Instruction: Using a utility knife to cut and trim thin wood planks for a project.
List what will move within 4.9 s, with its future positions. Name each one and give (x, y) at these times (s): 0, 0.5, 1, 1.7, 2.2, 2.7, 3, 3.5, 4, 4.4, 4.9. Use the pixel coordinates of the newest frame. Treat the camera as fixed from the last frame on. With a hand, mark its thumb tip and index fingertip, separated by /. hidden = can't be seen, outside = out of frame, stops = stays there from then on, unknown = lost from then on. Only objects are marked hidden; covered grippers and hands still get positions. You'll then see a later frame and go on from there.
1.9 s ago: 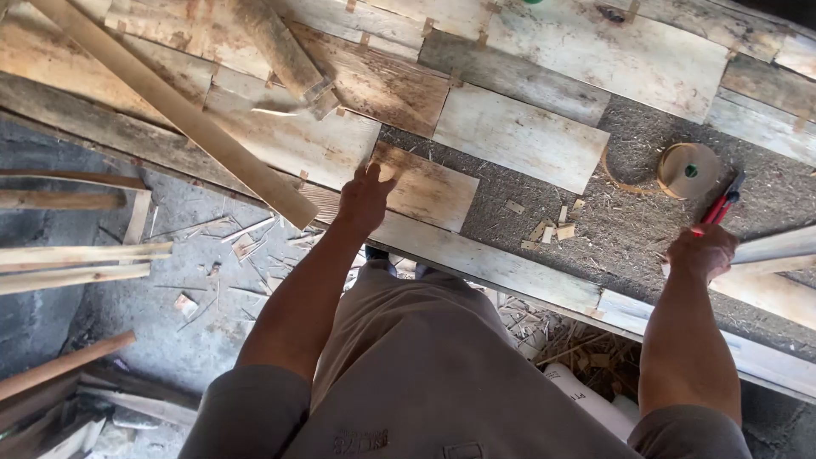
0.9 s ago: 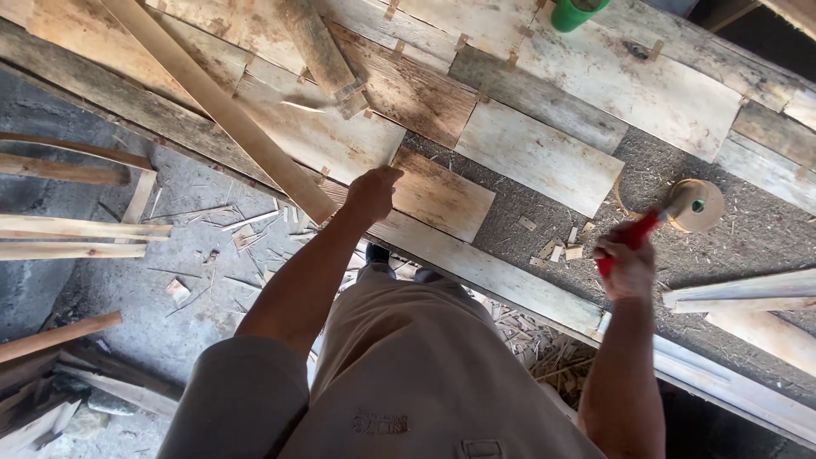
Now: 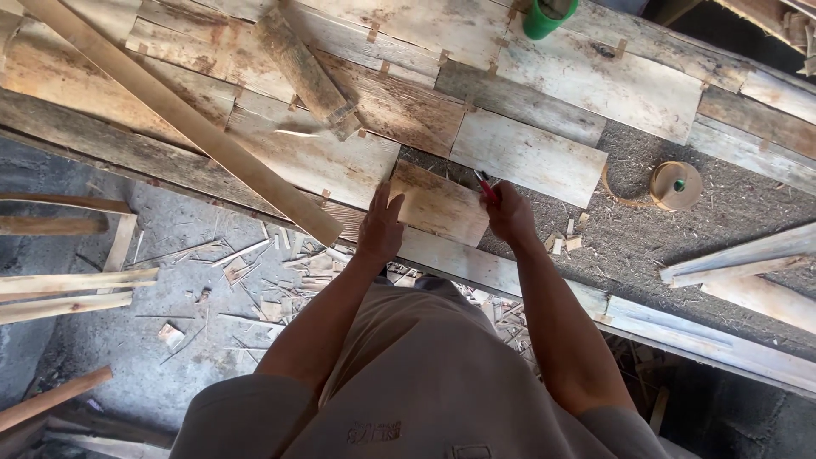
red utility knife: (487, 189) (527, 221) (526, 230) (538, 209) (534, 175) (532, 172) (531, 172) (528, 175) (526, 183) (520, 196) (518, 207)
small rectangular brown-stained wood veneer: (439, 204) (492, 178) (489, 181) stops
left hand: (399, 225)/(401, 194) (439, 224)/(442, 194) (468, 232)/(488, 210) (483, 233)/(510, 210) (483, 227)/(509, 211) (484, 232)/(510, 210) (490, 236)/(513, 207) (489, 236)/(510, 202) (488, 237)/(511, 203) (484, 236)/(509, 205) (482, 234)/(509, 206)
right hand: (482, 199)/(491, 197) (505, 227)/(509, 225) (507, 235)/(508, 230) (532, 221)/(548, 202) (518, 195)/(547, 169) (511, 196)/(546, 166) (509, 198)/(546, 163) (527, 199)/(539, 166) (529, 208)/(534, 177) (522, 224)/(528, 193) (520, 235)/(529, 201)

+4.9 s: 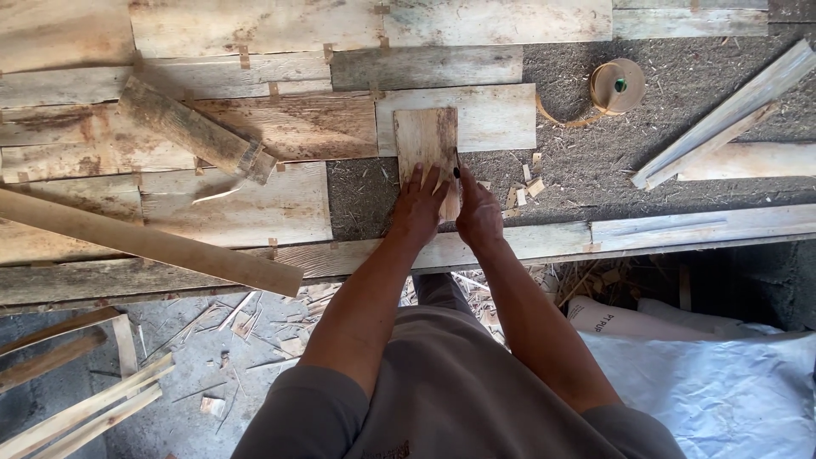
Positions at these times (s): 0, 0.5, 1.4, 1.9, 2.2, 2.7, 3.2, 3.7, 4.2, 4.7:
red utility knife: (456, 175) (458, 188) (459, 208) (459, 219) (459, 230) (464, 219) (480, 211) (479, 175) (472, 147) (515, 163)
thin wood sliver: hidden hidden hidden hidden hidden hidden (477, 158) (477, 145) (485, 135) (540, 149)
left hand: (434, 215)/(448, 177) (434, 217)/(446, 179) (429, 214)/(448, 179) (431, 214)/(456, 178) (440, 209)/(455, 177) (428, 211)/(441, 173) (430, 207)/(435, 170) (373, 216)/(375, 209) (410, 240)/(419, 215) (409, 231)/(418, 213)
right hand: (470, 202)/(464, 165) (470, 210)/(461, 180) (472, 230)/(462, 204) (472, 240)/(464, 215) (471, 255)/(466, 228) (472, 237)/(466, 213) (478, 228)/(490, 202) (471, 195)/(482, 193) (464, 173)/(478, 168) (488, 180)/(500, 181)

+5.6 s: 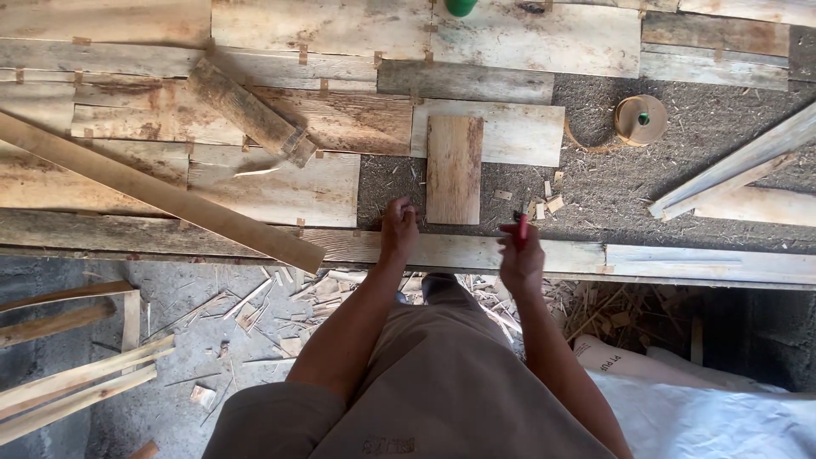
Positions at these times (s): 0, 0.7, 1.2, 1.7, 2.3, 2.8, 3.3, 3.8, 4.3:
red utility knife: (522, 228) (471, 205) (473, 205) (499, 197) (494, 206) (495, 207) (478, 170) (471, 147) (471, 143)
left hand: (409, 207)/(408, 198) (417, 203)/(412, 197) (419, 198)/(424, 199) (467, 207)/(475, 200) (423, 205)/(413, 188) (439, 200)/(438, 185) (447, 210)/(465, 170) (451, 215)/(467, 165) (448, 205)/(464, 161)
right hand: (511, 237)/(513, 220) (469, 219)/(468, 210) (454, 222)/(471, 211) (474, 204)/(484, 208) (473, 210)/(476, 212) (481, 214)/(482, 213) (476, 184)/(488, 156) (469, 167)/(477, 137) (471, 164)/(479, 134)

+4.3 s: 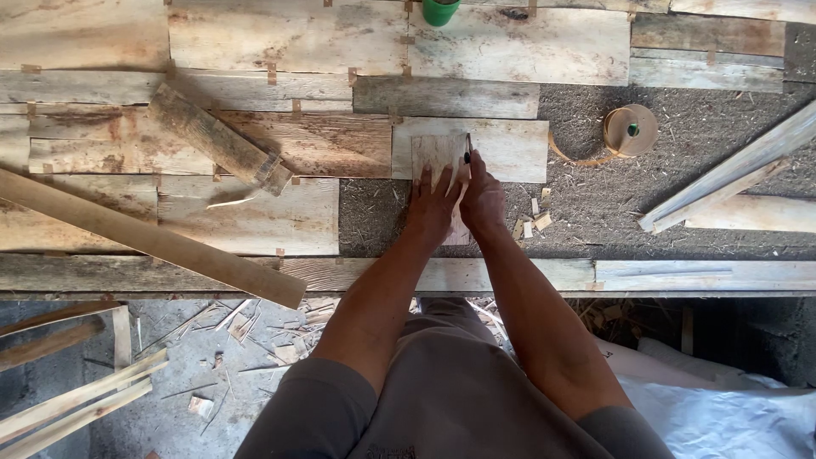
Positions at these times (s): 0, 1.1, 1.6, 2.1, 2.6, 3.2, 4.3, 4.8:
red utility knife: (468, 158) (470, 176) (471, 190) (470, 210) (479, 232) (471, 158) stops
right hand: (469, 180)/(476, 149) (480, 195)/(474, 168) (483, 208)/(475, 185) (478, 227)/(472, 203) (484, 245)/(480, 225) (474, 181)/(478, 150) stops

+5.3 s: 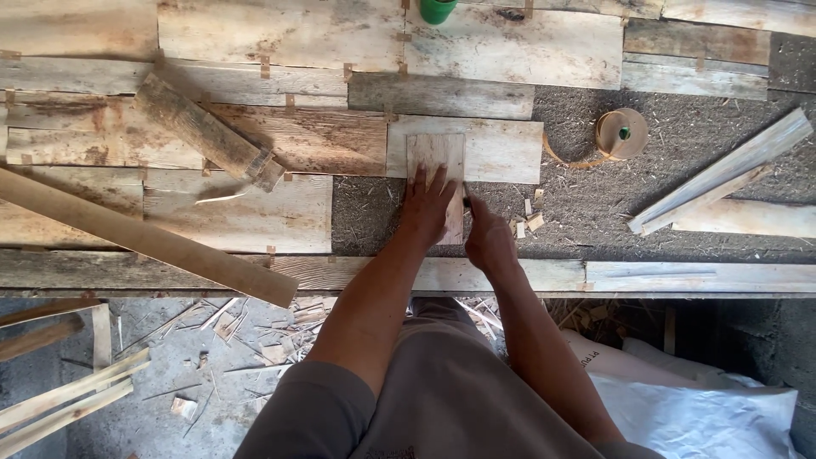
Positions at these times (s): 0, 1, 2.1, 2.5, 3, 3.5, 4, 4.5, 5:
red utility knife: (467, 201) (499, 148) (618, 207) (607, 227) stops
small rectangular brown-stained wood veneer: (435, 187) (435, 187) (435, 187) (435, 187) (406, 192) (377, 241) (409, 234) (403, 225) (400, 228)
thin wood sliver: hidden (472, 158) (577, 229) (615, 255) stops
left hand: (437, 219)/(454, 181) (443, 229)/(448, 176) (379, 240)/(371, 227) (361, 288)/(358, 276) (367, 274)/(358, 262) (334, 244)/(328, 229) (317, 246)/(317, 230) (333, 270)/(335, 261) (337, 268)/(340, 252)
right hand: (476, 218)/(468, 193) (476, 169)/(487, 172) (597, 225)/(631, 207) (489, 217)/(503, 206) (442, 231)/(443, 225) (402, 275)/(423, 248) (458, 229)/(461, 224) (448, 220)/(455, 215) (446, 225)/(457, 231)

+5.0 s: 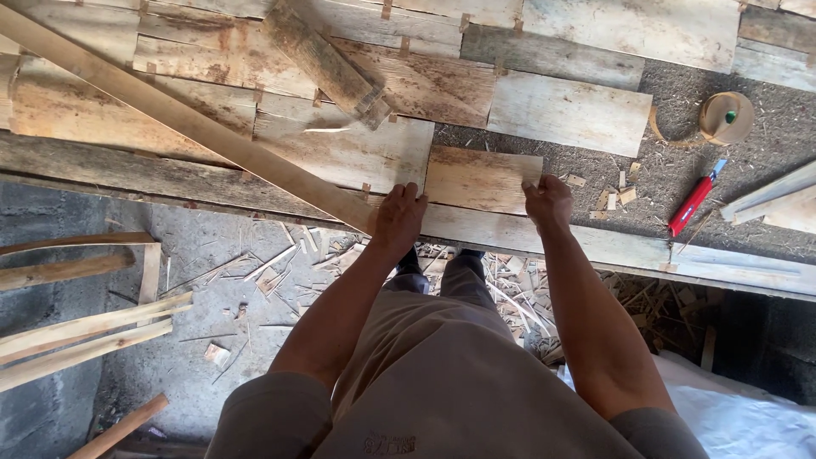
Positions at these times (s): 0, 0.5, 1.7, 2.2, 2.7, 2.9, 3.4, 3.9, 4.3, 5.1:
red utility knife: (695, 200) (695, 200) (695, 200) (695, 200) (695, 200) (695, 200) (701, 195) (617, 163) (519, 165) (533, 168)
left hand: (417, 210)/(422, 195) (412, 214)/(420, 196) (409, 211)/(428, 195) (455, 206)/(455, 200) (504, 201)/(493, 174) (508, 199)/(492, 173) (509, 196)/(487, 174) (518, 202)/(492, 175) stops
right hand: (525, 186)/(534, 194) (515, 192)/(536, 183) (515, 200)/(532, 181) (516, 197)/(536, 179) (512, 196)/(531, 178) (524, 194)/(539, 176) (669, 211)/(704, 205) (618, 177)/(604, 162) (533, 174)/(515, 162) (558, 176)/(527, 162)

